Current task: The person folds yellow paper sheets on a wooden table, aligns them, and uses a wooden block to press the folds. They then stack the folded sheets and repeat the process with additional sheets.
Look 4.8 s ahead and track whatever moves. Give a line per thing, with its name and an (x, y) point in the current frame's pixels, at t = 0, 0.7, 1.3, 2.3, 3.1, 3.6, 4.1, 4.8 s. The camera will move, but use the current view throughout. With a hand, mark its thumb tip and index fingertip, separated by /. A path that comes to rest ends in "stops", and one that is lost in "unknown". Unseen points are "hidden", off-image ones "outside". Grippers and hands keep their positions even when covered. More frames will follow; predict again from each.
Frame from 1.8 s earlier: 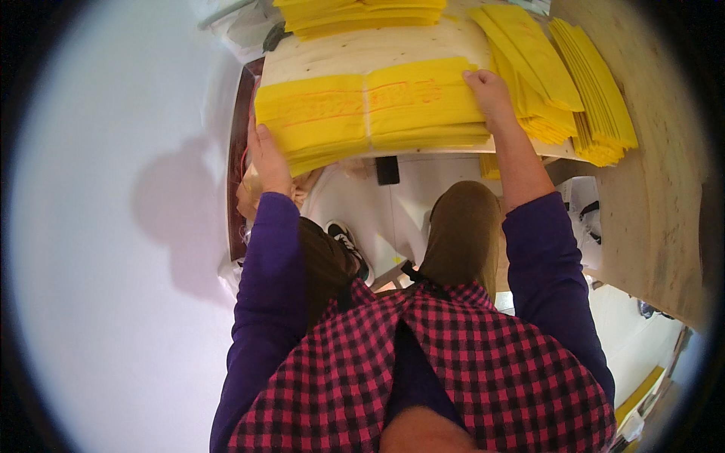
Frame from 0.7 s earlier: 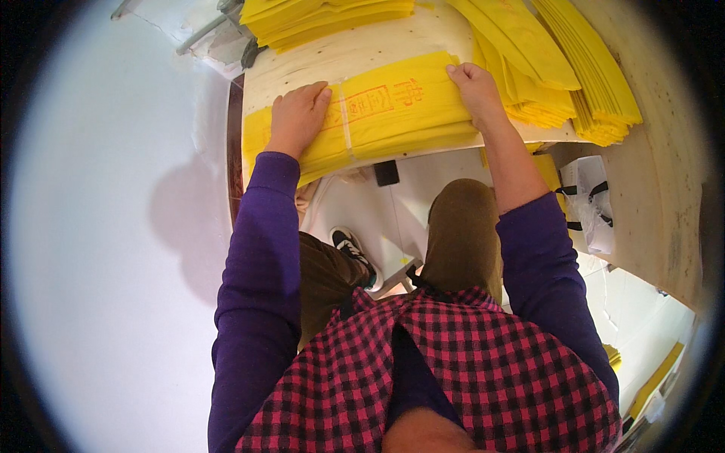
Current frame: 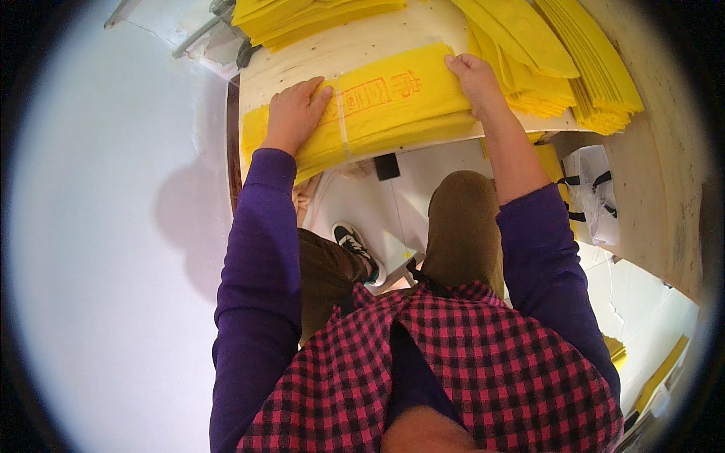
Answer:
tied bundle of yellow paper: (343, 111) (345, 108) (344, 109) (353, 106) (354, 112) (351, 109) (395, 96) (384, 152)
left hand: (328, 90)/(320, 82) (337, 91)/(339, 66) (336, 92)/(342, 71) (324, 95)/(339, 73) (210, 157)/(228, 135) (240, 159)/(261, 135) (255, 219)/(266, 191) (262, 217)/(272, 197)
right hand: (445, 56)/(446, 71) (443, 55)/(441, 66) (443, 57)/(443, 67) (452, 104)/(477, 76) (428, 155)/(416, 155) (384, 126)/(381, 152) (377, 128)/(369, 131) (384, 190)/(369, 175)

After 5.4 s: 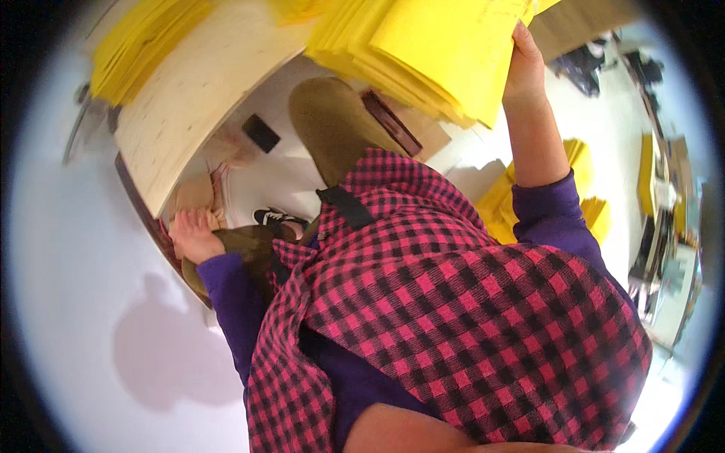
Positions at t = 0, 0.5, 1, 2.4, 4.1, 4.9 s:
tied bundle of yellow paper: (442, 40) (496, 126) (473, 151) (451, 158) stops
left hand: (169, 230)/(178, 213) (166, 225)/(181, 209) (170, 217)/(185, 209) (162, 143)/(183, 128) unknown
right hand: (512, 25)/(478, 8) (495, 141)/(492, 138) (474, 164)/(470, 163) (458, 87)/(459, 80) unknown

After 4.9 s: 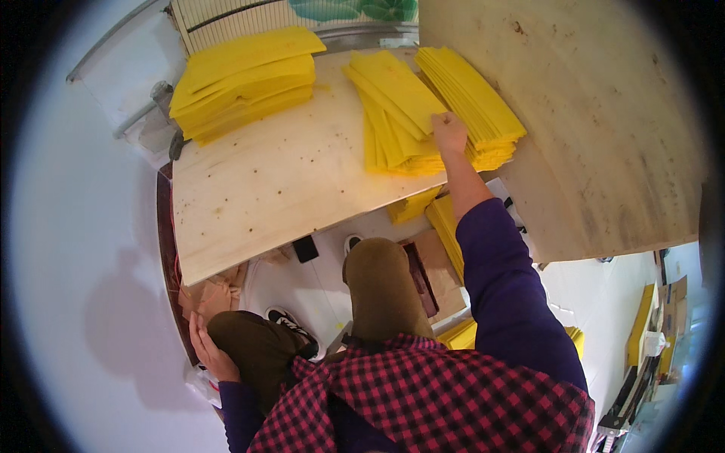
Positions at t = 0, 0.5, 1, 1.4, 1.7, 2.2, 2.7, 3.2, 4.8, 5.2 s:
folded yellow paper sheets: (399, 91) (400, 94) (403, 97) (404, 104) (386, 168) (329, 205) (224, 209) (222, 218) (214, 211) (214, 211)
left hand: (200, 333)/(194, 315) (199, 333)/(193, 316) (252, 249)/(251, 231) (361, 158)/(373, 162) (365, 163)/(373, 161) (312, 219)/(307, 188) (213, 227)/(209, 209) (210, 240)/(197, 216) (204, 232)/(193, 212) (314, 172)/(317, 160)
right hand: (432, 117)/(436, 122) (434, 112)/(451, 107) (441, 108)/(446, 113) (445, 122)/(441, 125) (419, 207)/(409, 204) (370, 178)/(353, 178) (241, 181)/(239, 173) (242, 185)/(244, 168) (416, 105)/(421, 104) (413, 110)/(413, 117)

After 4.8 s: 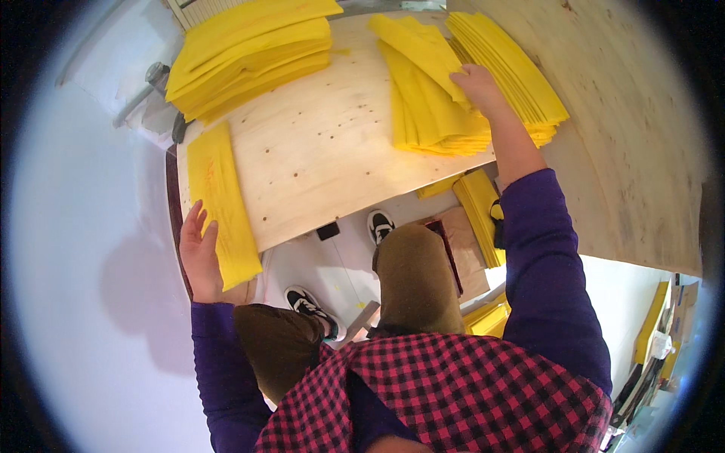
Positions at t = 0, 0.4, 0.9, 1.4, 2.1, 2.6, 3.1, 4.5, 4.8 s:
folded yellow paper sheets: (428, 59) (430, 66) (419, 146) (391, 186) (228, 205) (226, 204) (224, 203) (219, 207) (219, 207)
left hand: (212, 227)/(199, 205) (335, 157)/(338, 141) (401, 138)/(408, 137) (373, 163)/(371, 145) (208, 217)/(202, 197) (215, 219)/(197, 200) (230, 218)/(212, 198) (176, 272)/(172, 264) (175, 273)/(169, 262)
right hand: (451, 76)/(456, 74) (448, 82)/(448, 90) (412, 194)/(414, 194) (431, 168)/(415, 162) (242, 169)/(239, 155) (245, 194)/(246, 174) (256, 208)/(255, 189) (288, 18)/(288, 20) (293, 14)/(291, 17)

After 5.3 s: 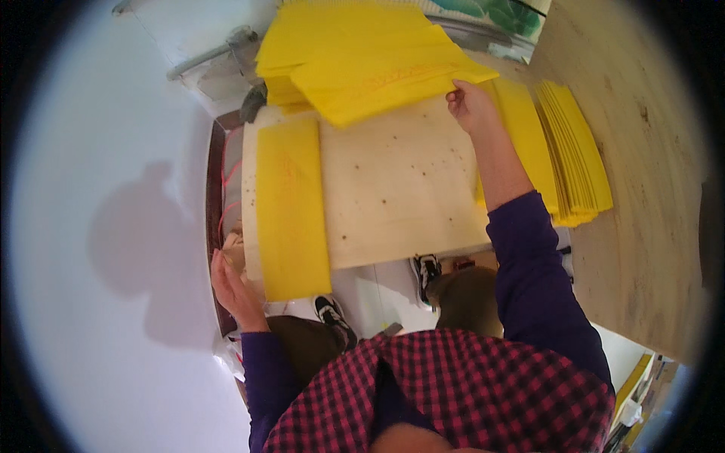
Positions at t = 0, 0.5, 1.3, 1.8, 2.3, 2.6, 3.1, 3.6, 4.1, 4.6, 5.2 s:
folded yellow paper sheets: (291, 207) (291, 207) (291, 207) (291, 207) (291, 207) (291, 207) (288, 219) (320, 271) (408, 207) (416, 208) (420, 206)
yellow paper sheet with red print: (391, 77) (402, 203) (398, 202) (411, 206) (404, 203) (408, 203) (421, 200) (421, 200) (421, 200) hidden hidden
left hand: (226, 267)/(222, 254) (228, 263)/(225, 248) (371, 265)/(367, 261) (375, 281)/(385, 266) (354, 301)/(351, 295) (285, 295)/(291, 287) (288, 279)/(278, 269) (334, 343)/(310, 325) (400, 281)/(395, 268) (398, 290)/(397, 290) (374, 261)/(370, 258)
right hand: (454, 79)/(452, 82) (453, 169)/(450, 176) (443, 182)/(452, 167) (443, 182)/(450, 169) (445, 178)/(451, 167) (447, 171)/(457, 158) (346, 247)/(346, 241) (332, 226)/(321, 212) (429, 178)/(423, 166) (438, 180)/(438, 172) (445, 178)/(453, 164)

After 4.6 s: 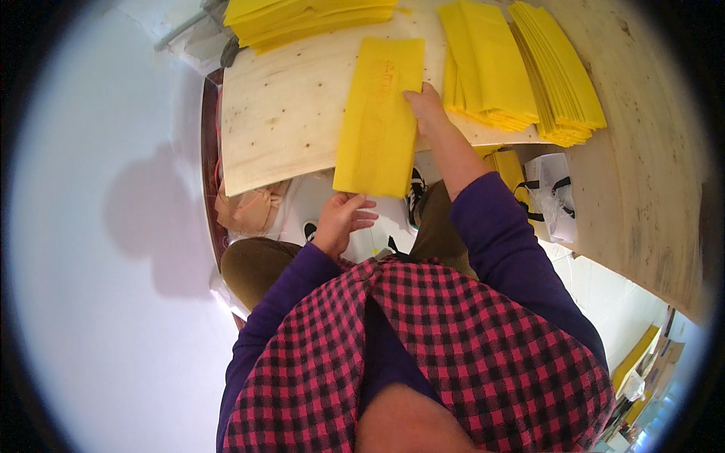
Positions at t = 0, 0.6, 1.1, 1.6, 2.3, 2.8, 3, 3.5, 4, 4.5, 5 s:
folded yellow paper sheets: (379, 116) (385, 116) (386, 119) (382, 143) (247, 128) (246, 133) (247, 133) (247, 126) stops
left hand: (363, 194)/(366, 196) (341, 169)/(340, 168) (356, 169)/(367, 169) (354, 199)/(363, 186) (237, 198)/(233, 184) (238, 190)/(236, 182) (238, 191)/(233, 183) (229, 192)/(221, 186) (263, 174)/(255, 159) (381, 155)/(382, 144) (423, 139)/(425, 133)
right hand: (404, 91)/(407, 86) (413, 90)/(422, 78) (419, 121)/(426, 111) (415, 124)/(400, 126) (264, 99)/(260, 90) (266, 105)/(265, 100) (265, 106)/(266, 99) (400, 92)/(404, 79) (529, 123)/(532, 118) (532, 104)/(531, 100) (522, 94)/(522, 97)

